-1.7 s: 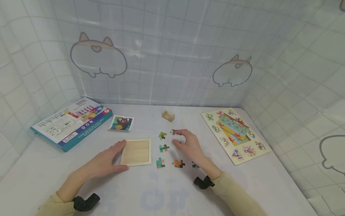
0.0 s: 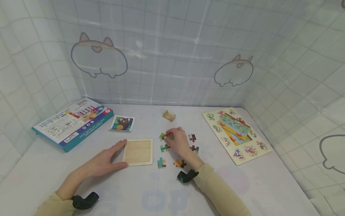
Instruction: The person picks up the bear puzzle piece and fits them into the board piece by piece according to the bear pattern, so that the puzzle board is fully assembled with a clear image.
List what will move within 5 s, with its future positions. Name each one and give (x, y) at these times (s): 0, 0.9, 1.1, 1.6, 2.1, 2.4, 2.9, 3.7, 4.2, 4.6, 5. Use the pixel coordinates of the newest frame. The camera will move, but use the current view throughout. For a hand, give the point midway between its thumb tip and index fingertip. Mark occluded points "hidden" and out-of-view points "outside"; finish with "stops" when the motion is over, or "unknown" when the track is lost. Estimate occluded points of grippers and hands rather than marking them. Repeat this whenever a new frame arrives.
light green corner jigsaw piece: (163, 136) (162, 136) (162, 136) (157, 137) (145, 140) (138, 141) (130, 145) stops
right hand: (160, 137) (160, 136) (160, 135) (155, 136) (143, 139) (135, 140) (128, 142) stops

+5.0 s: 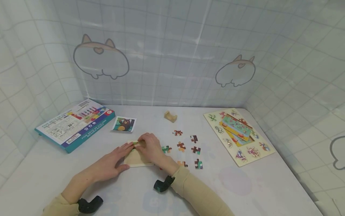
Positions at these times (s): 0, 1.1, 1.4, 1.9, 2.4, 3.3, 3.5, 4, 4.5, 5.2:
right hand: (131, 144) (131, 144) (132, 144) (148, 142) (165, 139) (176, 134) stops

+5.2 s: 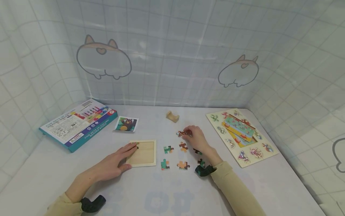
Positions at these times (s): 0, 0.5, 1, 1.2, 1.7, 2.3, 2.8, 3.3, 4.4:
brown bear-face jigsaw piece: (181, 133) (180, 134) (176, 134) (174, 135) (159, 141) (144, 143) (141, 146) stops
right hand: (178, 134) (177, 135) (173, 136) (170, 137) (155, 142) (140, 144) (138, 146) stops

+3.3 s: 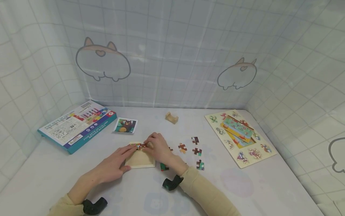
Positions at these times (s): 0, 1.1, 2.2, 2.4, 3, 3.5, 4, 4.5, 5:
right hand: (137, 148) (137, 147) (139, 145) (140, 145) (140, 144) (140, 144) (146, 143) (172, 141) (191, 138)

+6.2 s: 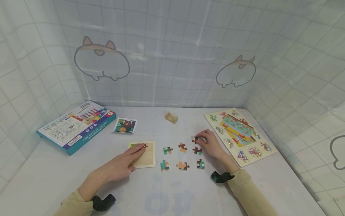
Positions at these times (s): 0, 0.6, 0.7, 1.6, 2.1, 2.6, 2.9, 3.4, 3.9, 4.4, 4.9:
dark brown and white corner jigsaw piece: (195, 140) (195, 140) (195, 140) (186, 139) (167, 143) (154, 145) (150, 145) stops
right hand: (192, 140) (192, 140) (192, 140) (184, 139) (165, 144) (151, 145) (146, 145) stops

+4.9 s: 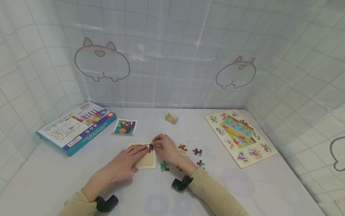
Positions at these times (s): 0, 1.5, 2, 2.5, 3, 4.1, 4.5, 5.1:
teal and green edge jigsaw piece: hidden (167, 151) (167, 151) (167, 151) (166, 150) (136, 154) stops
left hand: (138, 160) (140, 160) (139, 159) (139, 159) (129, 160) (127, 159) unknown
right hand: (147, 147) (163, 153) (163, 153) (163, 153) (162, 150) (131, 156) stops

